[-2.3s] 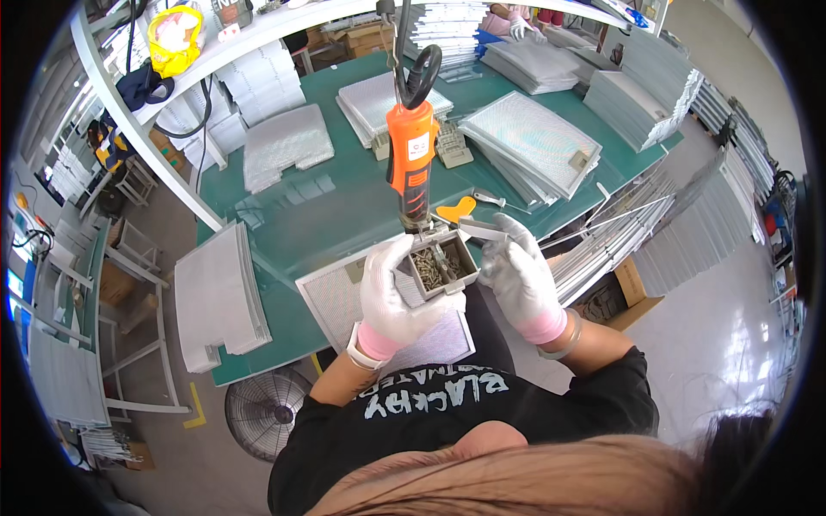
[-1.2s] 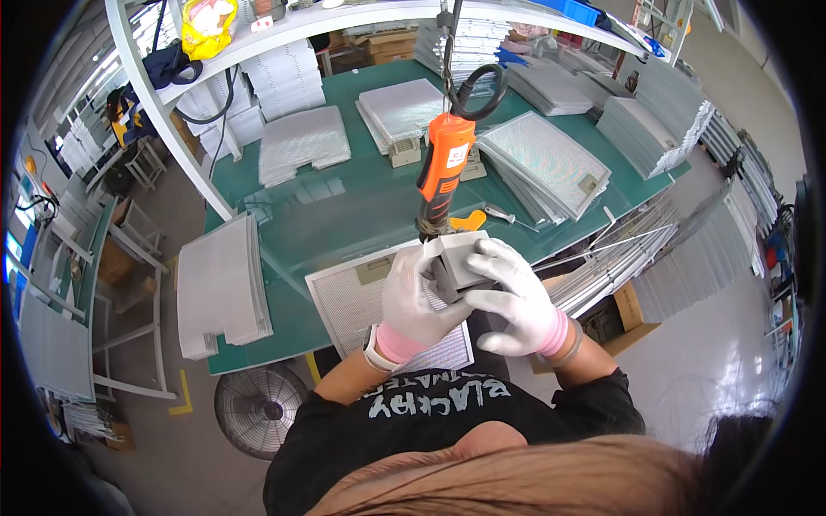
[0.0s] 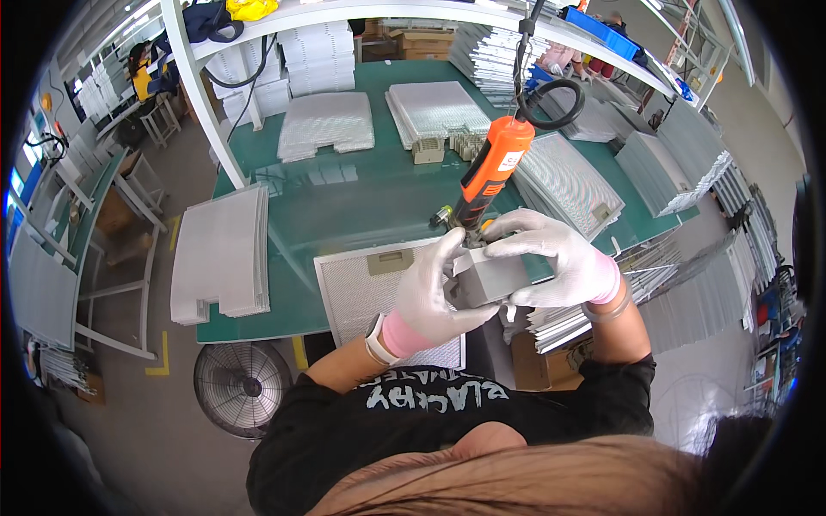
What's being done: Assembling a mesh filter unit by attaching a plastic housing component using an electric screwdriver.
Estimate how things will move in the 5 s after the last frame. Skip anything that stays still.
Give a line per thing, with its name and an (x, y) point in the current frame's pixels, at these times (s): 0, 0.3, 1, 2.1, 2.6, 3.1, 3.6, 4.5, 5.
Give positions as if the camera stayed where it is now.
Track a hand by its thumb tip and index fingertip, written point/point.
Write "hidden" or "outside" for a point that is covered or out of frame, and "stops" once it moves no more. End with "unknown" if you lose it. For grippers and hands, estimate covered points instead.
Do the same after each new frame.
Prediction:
orange electric screwdriver: (494, 168) (497, 170) (493, 180) (501, 182) (502, 182) (502, 181) (502, 180) (500, 188) (498, 180)
left hand: (489, 308)/(458, 229) (492, 309)/(464, 233) (500, 312)/(478, 249) (469, 275)/(461, 267) (458, 277)/(457, 270) (454, 280)/(459, 283) (455, 286)/(456, 291) (456, 287)/(450, 286) (491, 332)/(467, 250)
right hand: (515, 301)/(493, 250) (520, 302)/(496, 254) (530, 303)/(512, 243) (525, 311)/(502, 239) (526, 311)/(503, 240) (525, 308)/(503, 239) (524, 309)/(504, 242) (523, 314)/(502, 252) (519, 308)/(500, 246)

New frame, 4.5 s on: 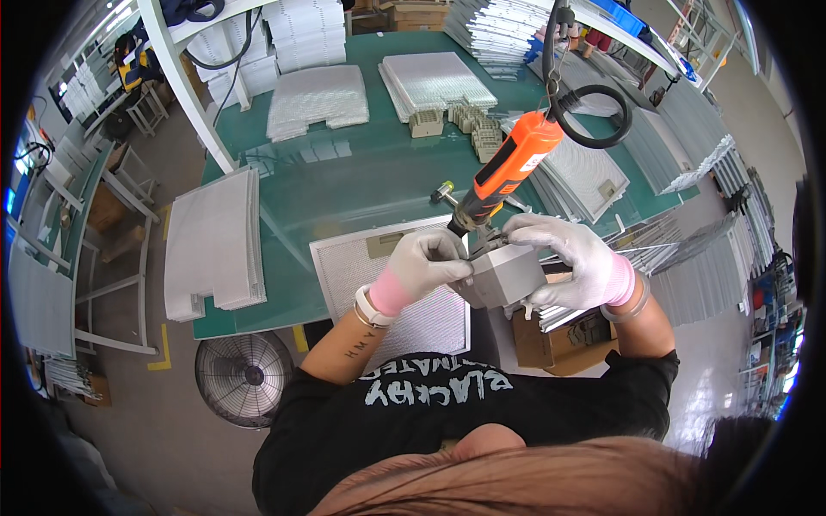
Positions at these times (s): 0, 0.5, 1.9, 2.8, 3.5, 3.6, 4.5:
orange electric screwdriver: (510, 165) (509, 157) (509, 99) (499, 119) (516, 91) (520, 95) (510, 108)
grey screw feeder box with lid: (502, 276) (504, 271) (487, 231) (480, 240) (436, 206) (431, 200) (425, 210)
left hand: (463, 271)/(456, 269) (503, 321)/(476, 234) (492, 264)/(489, 203) (481, 247)/(480, 227) (438, 197)/(409, 134) (444, 216)/(399, 138) (415, 215)/(409, 162)
right hand: (535, 300)/(516, 237) (531, 295)/(513, 230) (525, 250)/(511, 199) (522, 245)/(498, 213) (491, 129)/(484, 60) (490, 131)/(487, 62) (479, 145)/(483, 80)

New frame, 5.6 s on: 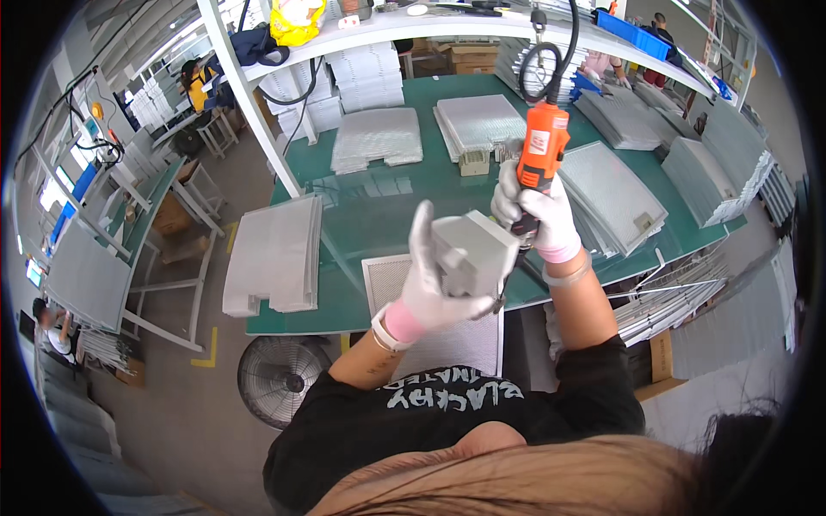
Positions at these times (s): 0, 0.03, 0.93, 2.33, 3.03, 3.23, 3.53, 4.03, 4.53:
orange electric screwdriver: (539, 157) (544, 157) (547, 155) (535, 167) (579, 101) (549, 103) (517, 105) (531, 120) (529, 150)
grey screw feeder box with lid: (475, 255) (483, 260) (548, 279) (465, 242) (552, 124) (579, 105) (427, 182) (432, 190) (443, 165)
framed mesh filter with plastic latch: (435, 317) (435, 317) (435, 317) (435, 317) (445, 339) (445, 342) (417, 329) (424, 322) (424, 322)
left hand: (483, 293)/(424, 202) (489, 304)/(430, 207) (519, 334)/(512, 262) (408, 205)/(410, 194) (445, 311)/(425, 310) (446, 324)/(425, 321) (426, 319)/(419, 257) (406, 268)/(424, 234) (423, 252)/(432, 222)
right hand: (513, 195)/(504, 157) (526, 196)/(510, 166) (559, 197)/(521, 147) (512, 192)/(514, 151) (585, 38)/(549, 17) (602, 50)/(577, 29) (532, 60)/(504, 55) (528, 100)/(514, 86) (524, 128)/(513, 110)

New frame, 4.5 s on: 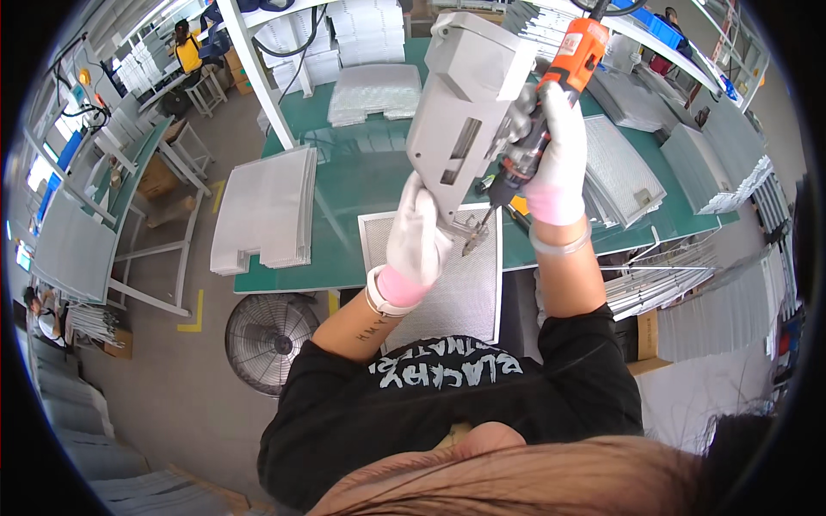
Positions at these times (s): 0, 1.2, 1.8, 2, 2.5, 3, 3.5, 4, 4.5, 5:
orange electric screwdriver: (552, 103) (551, 86) (515, 101) (492, 116) (477, 116) (514, 119) (554, 74) (570, 61) hidden hidden
grey screw feeder box with lid: (463, 110) (447, 132) (414, 170) (394, 197) (423, 299) (549, 283) (446, 113) (511, 62) (486, 48) (458, 35)
framed mesh filter with plastic latch: (434, 275) (453, 296) (450, 299) (454, 306) (536, 318) (405, 287) (451, 292) (428, 212) (426, 208) (424, 203)
left hand: (437, 199)/(446, 169) (451, 278)/(439, 264) (459, 300)/(457, 276) (468, 308)/(466, 286) (471, 320)/(471, 292) (472, 313)/(463, 298) (449, 265)/(435, 253) (406, 133)/(390, 133) (425, 126)/(407, 125) (409, 102)/(385, 100)
right hand: (551, 80)/(538, 63) (556, 53)/(542, 58) (520, 73)/(508, 83) (469, 130)/(463, 96) (489, 174)/(423, 145) (538, 179)/(451, 158) (557, 25)/(529, 19) outside (558, 24)/outside (475, 289)/(443, 240)

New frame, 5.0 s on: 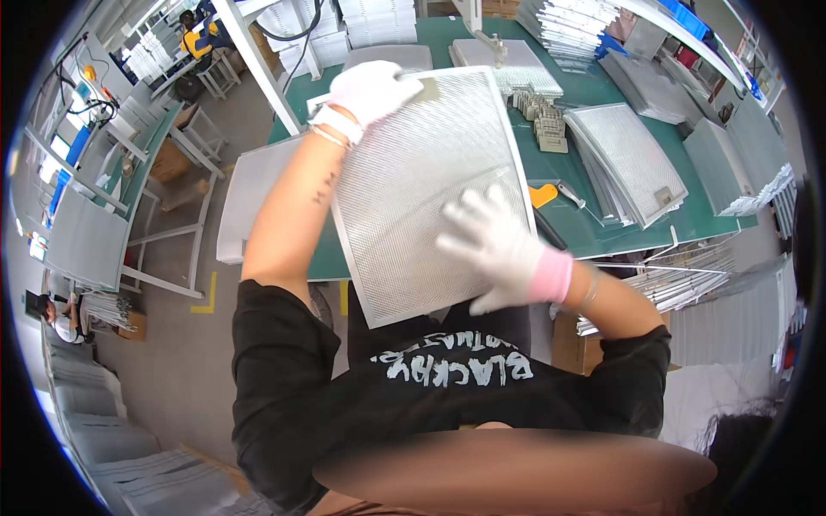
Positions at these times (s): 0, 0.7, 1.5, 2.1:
framed mesh filter with plastic latch: (430, 196) (422, 160) (413, 154) (424, 188)
small mallet with black handle: (546, 227) (525, 205) (641, 157) (538, 202)
left hand: (416, 86)/(392, 85) (487, 183)/(494, 136) (499, 189)/(484, 145) (434, 211)/(425, 221)
right hand: (480, 288)/(447, 237) (525, 221)/(536, 196) (653, 227)/(651, 171) (538, 222)/(554, 178)

